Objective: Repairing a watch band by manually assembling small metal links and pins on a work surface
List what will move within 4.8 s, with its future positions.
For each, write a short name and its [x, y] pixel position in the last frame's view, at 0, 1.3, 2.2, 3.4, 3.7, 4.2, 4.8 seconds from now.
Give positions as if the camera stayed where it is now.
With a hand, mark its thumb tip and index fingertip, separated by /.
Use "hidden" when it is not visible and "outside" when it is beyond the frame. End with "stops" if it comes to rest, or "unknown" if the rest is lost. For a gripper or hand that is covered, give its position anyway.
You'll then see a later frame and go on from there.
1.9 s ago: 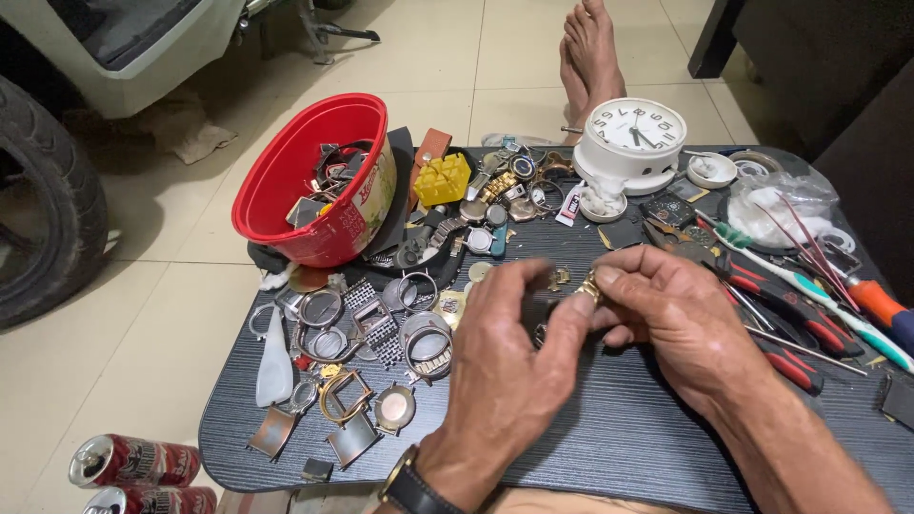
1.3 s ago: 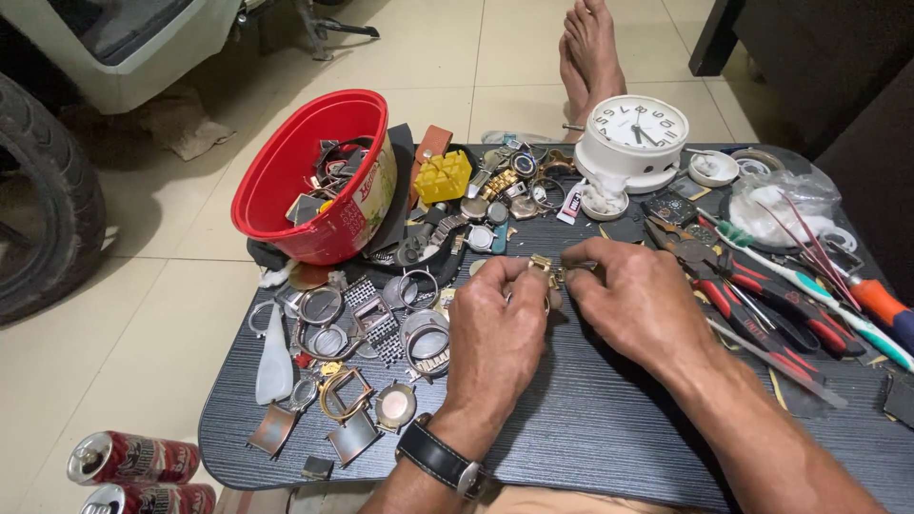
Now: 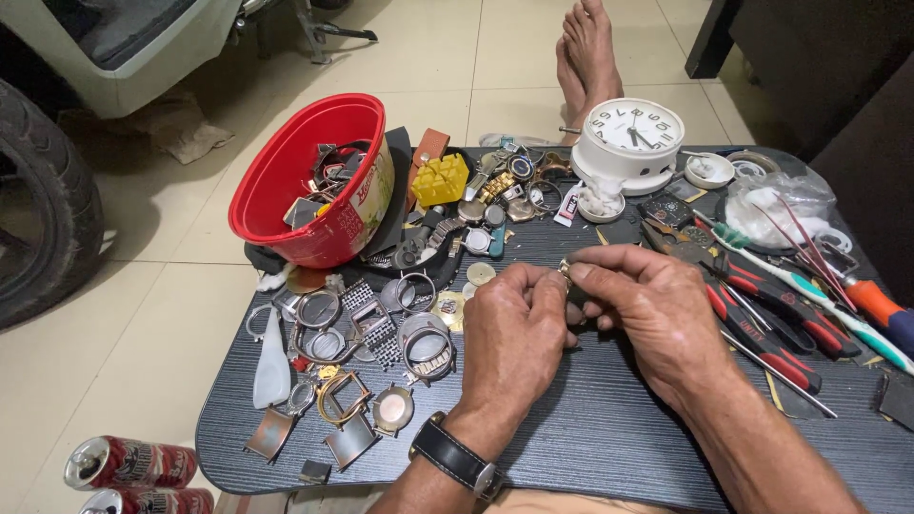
gold watch with black dial: [568, 290] [546, 285] [553, 286] stops
left hand: [552, 284]/[570, 296] [531, 283]/[545, 285] [542, 275]/[551, 283] [547, 274]/[556, 282] [549, 276]/[558, 285] [544, 275]/[550, 277] [545, 275]/[557, 282]
right hand: [572, 270]/[577, 259] [593, 281]/[564, 262] [584, 280]/[582, 270] [595, 269]/[588, 253] [578, 276]/[571, 273] [569, 297]/[557, 298] [576, 284]/[565, 294]

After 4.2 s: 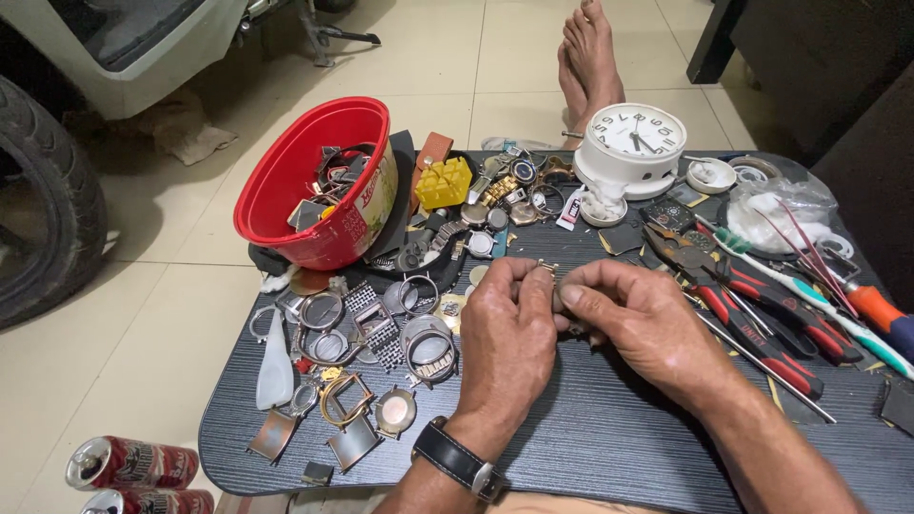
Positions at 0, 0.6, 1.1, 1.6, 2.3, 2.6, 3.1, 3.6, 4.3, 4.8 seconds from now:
gold watch with black dial: [554, 288] [557, 290] [556, 291] [544, 284] [537, 285] [534, 287] [526, 307] [526, 308] [510, 306] [512, 305]
small gold band link: hidden hidden hidden hidden hidden hidden [585, 276] [585, 276] [567, 276] [574, 276]
left hand: [544, 278]/[551, 280] [546, 278]/[558, 286] [541, 277]/[562, 290] [527, 276]/[547, 284] [518, 273]/[533, 275] [520, 270]/[530, 273] [509, 267]/[520, 269] [510, 267]/[520, 270] [488, 268]/[500, 268] [490, 269]/[503, 267]
right hand: [569, 300]/[557, 301] [576, 287]/[566, 297] [569, 280]/[561, 289] [594, 281]/[594, 279] [570, 295]/[557, 287] [568, 294]/[577, 301] [643, 273]/[638, 256] [603, 322]/[603, 278] [556, 305]/[567, 266] [582, 304]/[589, 273]

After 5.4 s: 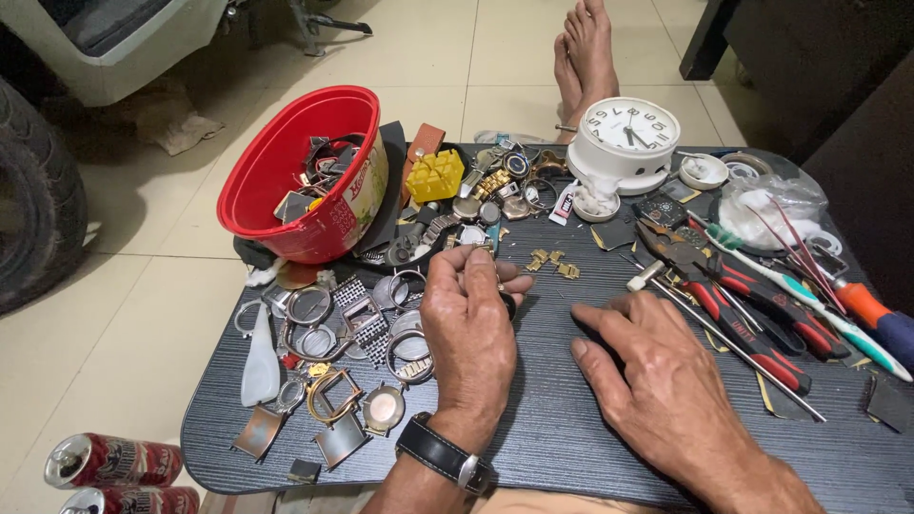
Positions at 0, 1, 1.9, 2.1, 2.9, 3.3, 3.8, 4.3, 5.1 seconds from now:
gold watch with black dial: [507, 297] [521, 304] [503, 266] [511, 266] [496, 264] [506, 268] [486, 303] [496, 307] [511, 306]
left hand: [484, 257]/[492, 256] [490, 254]/[511, 254] [482, 246]/[503, 236] [499, 242]/[521, 227] [472, 243]/[495, 229] [455, 249]/[478, 250] [451, 258]/[468, 261] [477, 270]/[491, 257] [497, 273]/[501, 253]
right hand: [582, 351]/[577, 317] [580, 247]/[567, 251] [538, 294]/[535, 268] [544, 305]/[532, 293] [560, 293]/[542, 291] [578, 279]/[567, 280] [567, 291]/[550, 272] [549, 286]/[553, 253] [538, 306]/[552, 254]

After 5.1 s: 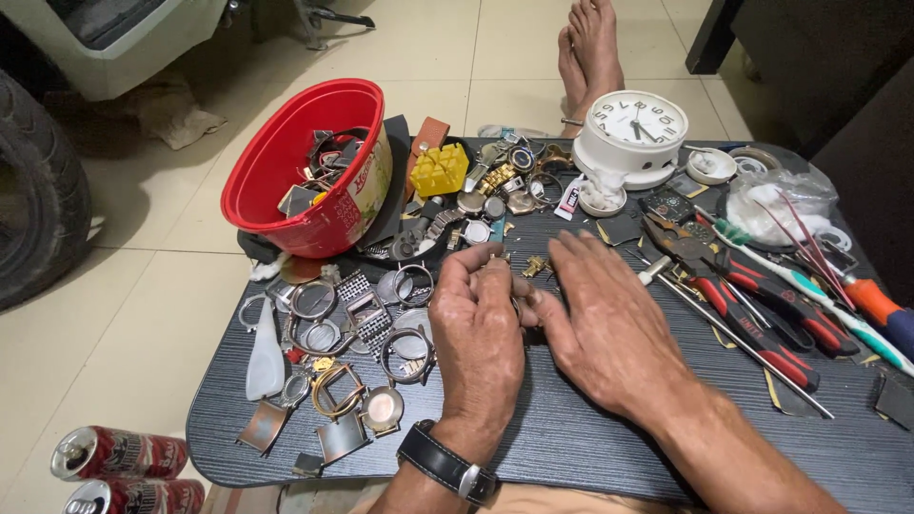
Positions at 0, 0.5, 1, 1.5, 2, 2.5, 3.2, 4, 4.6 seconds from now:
right hand: [541, 300]/[556, 248] [618, 260]/[623, 247] [593, 282]/[597, 265] [638, 337]/[636, 319] [581, 318]/[578, 277] [657, 246]/[674, 241] [653, 220]/[661, 224] [683, 207]/[694, 214] [684, 219]/[692, 229]

